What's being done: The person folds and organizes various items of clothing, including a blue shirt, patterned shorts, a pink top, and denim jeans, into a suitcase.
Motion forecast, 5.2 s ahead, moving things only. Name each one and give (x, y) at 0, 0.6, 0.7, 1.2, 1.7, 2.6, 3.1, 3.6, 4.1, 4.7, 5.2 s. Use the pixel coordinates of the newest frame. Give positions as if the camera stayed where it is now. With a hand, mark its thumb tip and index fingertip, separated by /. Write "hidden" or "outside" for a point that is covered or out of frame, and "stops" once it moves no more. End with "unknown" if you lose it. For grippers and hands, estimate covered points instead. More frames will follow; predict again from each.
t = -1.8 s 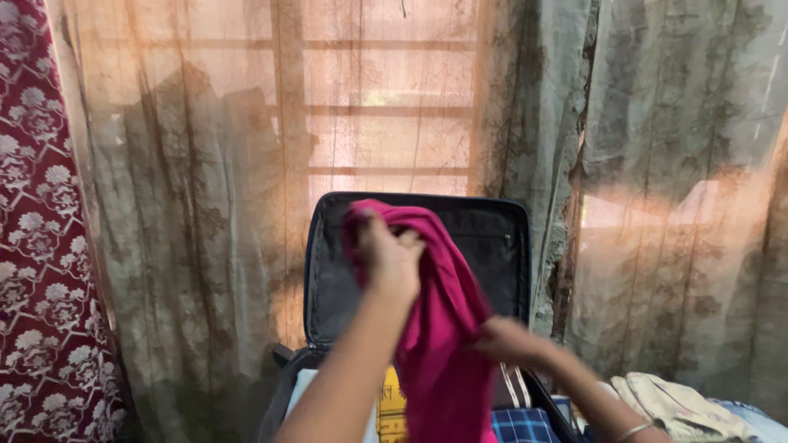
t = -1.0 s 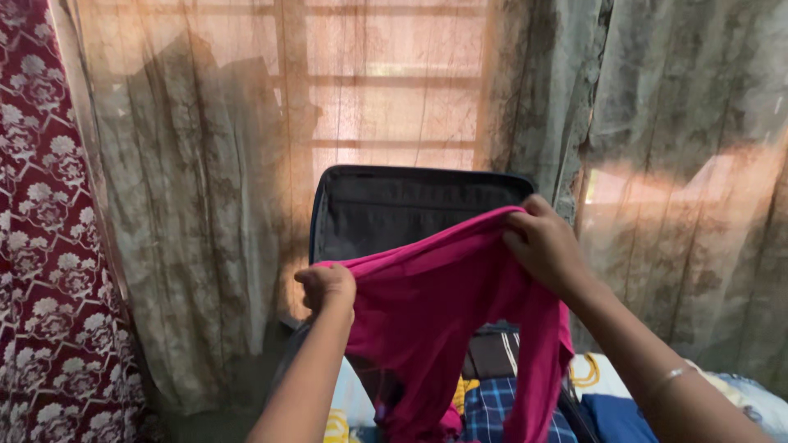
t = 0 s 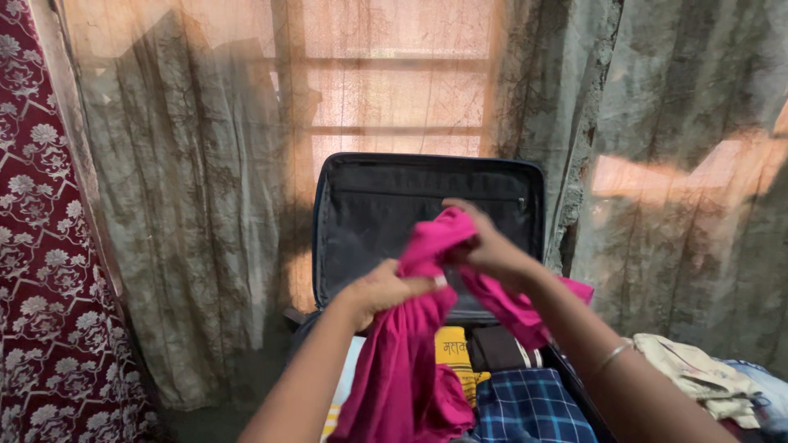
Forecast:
pink top: (406, 332) (386, 307) (389, 299) (397, 314) (408, 337) (422, 342) (416, 344) (410, 310) (418, 300) (431, 287) (438, 350)
left hand: (442, 283)/(423, 277) (360, 189)/(372, 192) (337, 185)/(350, 186) (394, 230)/(395, 227) (384, 265)/(388, 266) (425, 272)/(436, 266) (441, 296)/(410, 263) (401, 222)/(377, 208) (386, 219)/(370, 212) (404, 239)/(380, 205) (432, 305)/(430, 301)
right hand: (450, 251)/(446, 204) (430, 353)/(431, 341) (477, 307)/(471, 297) (487, 340)/(475, 331) (456, 294)/(446, 312) (442, 342)/(449, 349) (476, 319)/(466, 306) (535, 345)/(533, 335) (532, 324)/(533, 323) (626, 260)/(624, 256) (513, 338)/(499, 338)

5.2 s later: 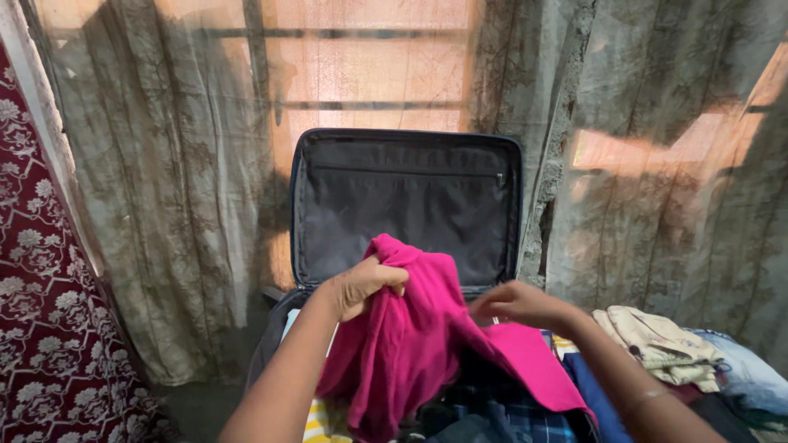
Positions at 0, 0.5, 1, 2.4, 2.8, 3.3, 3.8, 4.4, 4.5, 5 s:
pink top: (412, 326) (423, 312) (448, 334) (424, 309) (461, 225) (459, 234) (441, 191) (457, 215) (457, 228) (479, 235)
left hand: (407, 282)/(406, 278) (410, 277)/(416, 276) (427, 241)/(444, 250) (398, 275)/(396, 265) (384, 190)/(365, 194) (351, 96)/(353, 92) (332, 33)/(333, 30) (430, 108)/(393, 102) (424, 156)/(417, 170) (446, 160)/(466, 170)
right hand: (491, 314)/(477, 314) (471, 205)/(461, 206) (483, 296)/(468, 313) (473, 268)/(463, 222) (517, 164)/(526, 150) (487, 154)/(486, 146) (476, 89)/(461, 97) (509, 103)/(472, 112) (514, 94)/(477, 102) (524, 102)/(517, 105)

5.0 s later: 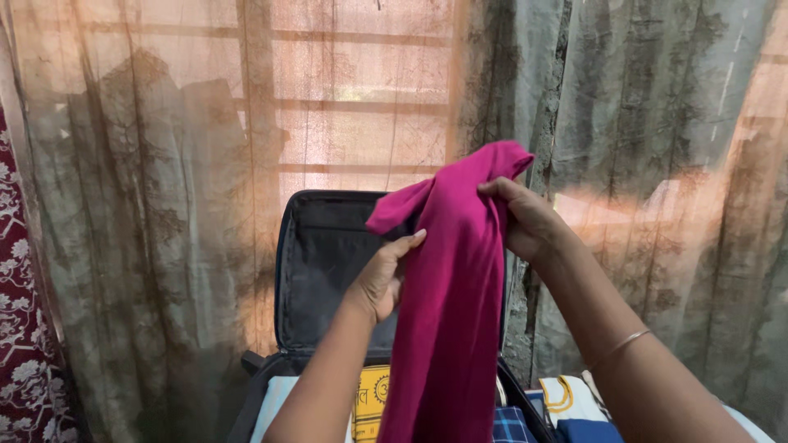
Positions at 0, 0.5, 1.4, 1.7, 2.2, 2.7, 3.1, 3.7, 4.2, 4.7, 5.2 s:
pink top: (453, 295) (468, 288) (462, 317) (436, 336) (426, 317) (431, 318) (423, 324) (415, 341) (415, 354) (406, 349) (398, 376)
left hand: (420, 228)/(439, 235) (401, 221)/(428, 220) (409, 242)/(429, 238) (426, 263)/(417, 237) (394, 256)/(380, 242) (396, 241)/(381, 235) (383, 259)/(360, 219) (373, 256)/(379, 264) (385, 297)/(376, 281) (359, 297)/(359, 278) (350, 341)/(348, 315)
right hand: (484, 178)/(479, 180) (484, 171)/(472, 176) (460, 211)/(450, 218) (474, 243)/(467, 234) (462, 251)/(459, 237) (471, 231)/(474, 223) (462, 253)/(463, 225) (455, 292)/(459, 247) (455, 295)/(463, 257) (442, 293)/(448, 274) (437, 336)/(428, 320)

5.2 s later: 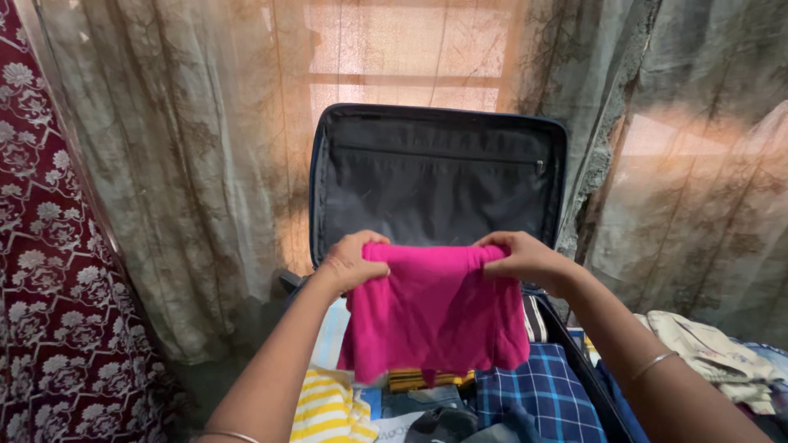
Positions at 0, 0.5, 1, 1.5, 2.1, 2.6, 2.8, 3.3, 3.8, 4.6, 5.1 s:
pink top: (437, 308) (436, 300) (422, 305) (323, 275) (344, 296) (354, 289) (345, 283) (355, 267) (340, 282) (387, 307) (409, 315)
left hand: (388, 270)/(386, 241) (398, 260)/(389, 220) (373, 276)/(373, 250) (306, 235)/(290, 230) (315, 242)/(340, 228) (296, 249)/(342, 244) (296, 252)/(322, 243) (303, 242)/(337, 232) (295, 248)/(335, 244) (357, 257)/(377, 258) (376, 262)/(398, 266)
right hand: (483, 272)/(473, 253) (471, 255)/(477, 211) (466, 284)/(459, 257) (360, 312)/(363, 274) (356, 258)/(356, 273) (384, 242)/(377, 253) (402, 243)/(399, 267) (398, 247)/(384, 250) (402, 233)/(426, 227) (403, 258)/(396, 254) (420, 250)/(412, 257)

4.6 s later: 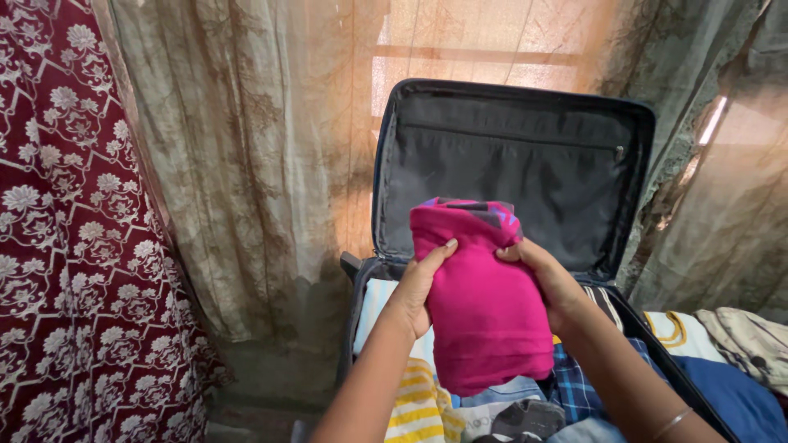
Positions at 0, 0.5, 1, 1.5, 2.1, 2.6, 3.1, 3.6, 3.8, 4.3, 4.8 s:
pink top: (483, 295) (505, 305) (544, 298) (616, 318) (716, 344) (763, 345) (707, 392) (696, 357) (691, 358) (694, 369) (694, 369)
left hand: (450, 242)/(463, 243) (470, 248)/(486, 253) (507, 256)/(520, 255) (583, 255)/(591, 259) (695, 290)/(686, 291) (744, 301)/(714, 284) (681, 349)/(633, 332) (699, 340)/(673, 320) (702, 347)/(672, 324) (698, 351)/(671, 324) (708, 333)/(693, 329)
right hand: (503, 245)/(488, 240) (520, 236)/(504, 244) (577, 255)/(553, 236) (644, 265)/(614, 274) (748, 292)/(722, 296) (786, 294)/(774, 292) (735, 352)/(725, 340) (717, 326)/(716, 302) (697, 327)/(690, 308) (704, 342)/(701, 319) (695, 324)/(690, 328)

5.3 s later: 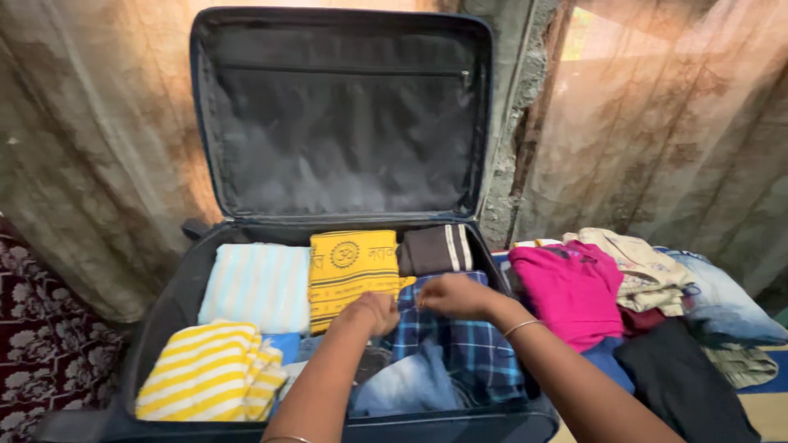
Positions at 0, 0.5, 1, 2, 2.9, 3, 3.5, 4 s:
blue denim jeans: (406, 385) (410, 380) (334, 224) (416, 244) (456, 220) (457, 211) (439, 254) (467, 290)
left hand: (397, 316)/(393, 311) (396, 334)/(396, 325) (305, 192)/(366, 209) (366, 187)/(397, 190) (425, 162)/(420, 186) (436, 176)/(436, 177) (399, 124)/(415, 136) (435, 125)/(404, 108)
right hand: (422, 304)/(424, 302) (411, 364)/(418, 346) (361, 199)/(365, 205) (452, 106)/(442, 112) (501, 75)/(486, 99) (498, 77)/(478, 98) (472, 190)/(479, 121) (487, 152)/(477, 104)

